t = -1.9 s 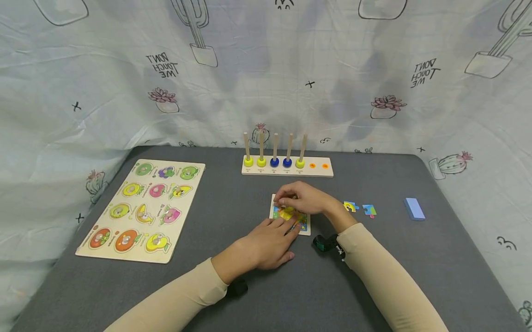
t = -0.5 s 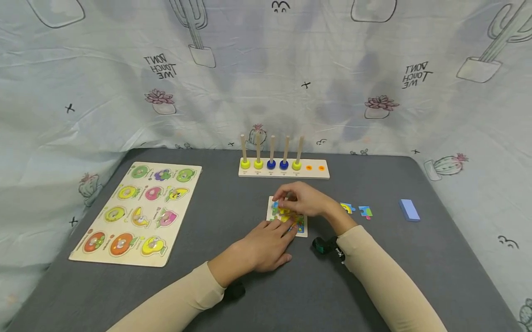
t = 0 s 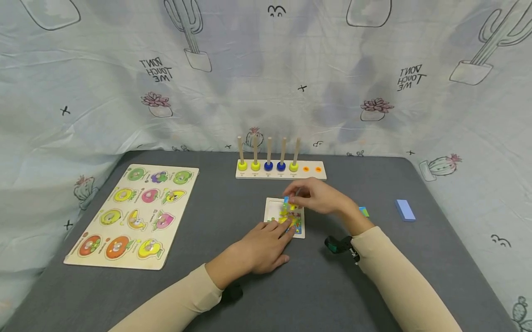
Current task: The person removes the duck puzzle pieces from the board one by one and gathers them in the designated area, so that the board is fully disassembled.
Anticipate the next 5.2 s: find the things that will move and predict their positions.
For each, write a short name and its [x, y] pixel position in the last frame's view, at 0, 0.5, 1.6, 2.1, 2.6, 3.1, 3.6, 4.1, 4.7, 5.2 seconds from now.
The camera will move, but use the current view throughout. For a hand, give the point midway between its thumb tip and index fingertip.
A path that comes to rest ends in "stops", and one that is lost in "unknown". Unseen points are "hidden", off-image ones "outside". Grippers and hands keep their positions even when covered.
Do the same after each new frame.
blue and orange duck puzzle edge piece: [289, 204] [308, 204] [327, 222] stops
right hand: [285, 200] [304, 201] [321, 219] [321, 219] [321, 217] [312, 210] [297, 205] [285, 206] [281, 208] [279, 209]

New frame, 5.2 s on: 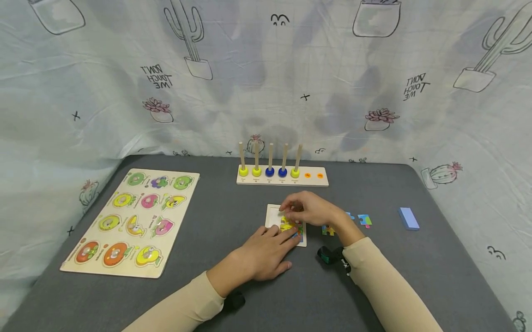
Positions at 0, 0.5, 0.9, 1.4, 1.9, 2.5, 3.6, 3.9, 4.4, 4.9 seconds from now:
yellow cross-shaped duck puzzle piece: [286, 220] [287, 221] [291, 219] [297, 217] [312, 220] [333, 227] [349, 236] stops
right hand: [281, 215] [280, 217] [284, 213] [294, 211] [310, 213] [329, 219] [342, 228] [343, 230] stops

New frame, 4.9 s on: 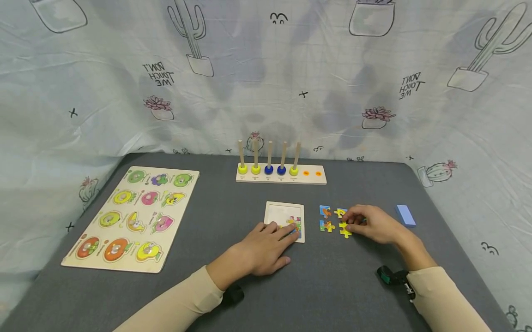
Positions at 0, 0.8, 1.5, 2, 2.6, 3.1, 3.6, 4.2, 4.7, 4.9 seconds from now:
right hand: [344, 227] [332, 219] [311, 216] [293, 217] stops

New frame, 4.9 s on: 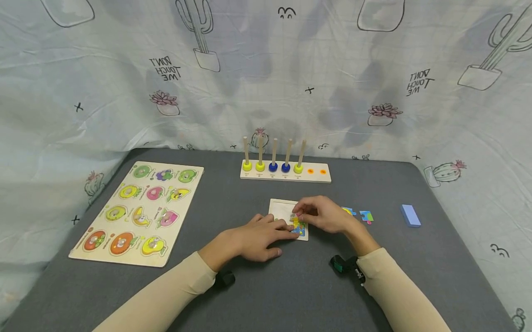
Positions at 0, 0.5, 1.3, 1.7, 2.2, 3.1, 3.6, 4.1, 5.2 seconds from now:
yellow, pink and green duck puzzle edge piece: [298, 219] [306, 212] [323, 212] [336, 214] [350, 215] [369, 231] stops
right hand: [294, 216] [302, 208] [321, 210] [334, 212] [352, 217] [366, 229] [367, 230] [366, 225] [318, 212]

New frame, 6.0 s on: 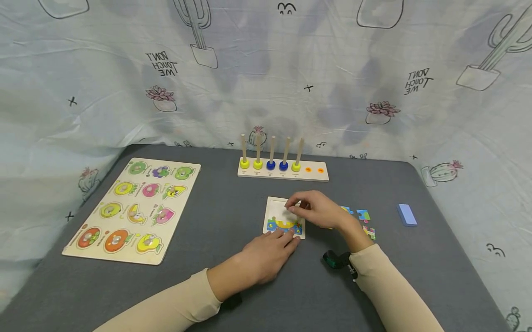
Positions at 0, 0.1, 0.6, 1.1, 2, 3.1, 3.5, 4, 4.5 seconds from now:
blue and green duck puzzle corner piece: [272, 224] [272, 224] [272, 224] [272, 224] [272, 222] [287, 212] [306, 211] [328, 220] [333, 234]
left hand: [290, 251] [290, 252] [288, 253] [292, 265] [291, 265] [288, 257] [287, 253] [285, 248] [283, 240]
right hand: [285, 211] [283, 211] [275, 215] [273, 215] [269, 216] [284, 206] [304, 205] [329, 216] [331, 229]

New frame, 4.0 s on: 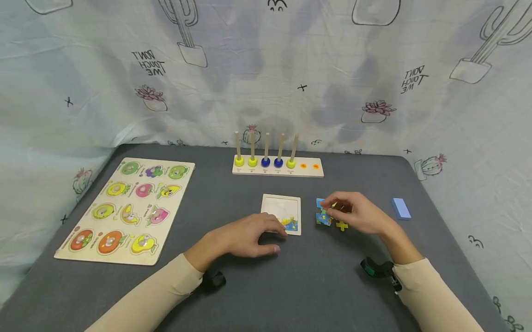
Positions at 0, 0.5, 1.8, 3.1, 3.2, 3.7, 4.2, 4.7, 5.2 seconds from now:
blue and green duck puzzle corner piece: [323, 218] [328, 231] [326, 237] stops
left hand: [281, 246] [278, 238] [283, 244] [289, 261] [289, 260] [287, 256] unknown
right hand: [324, 213] [326, 226] [321, 232] [285, 217] [282, 217] [277, 218] stops

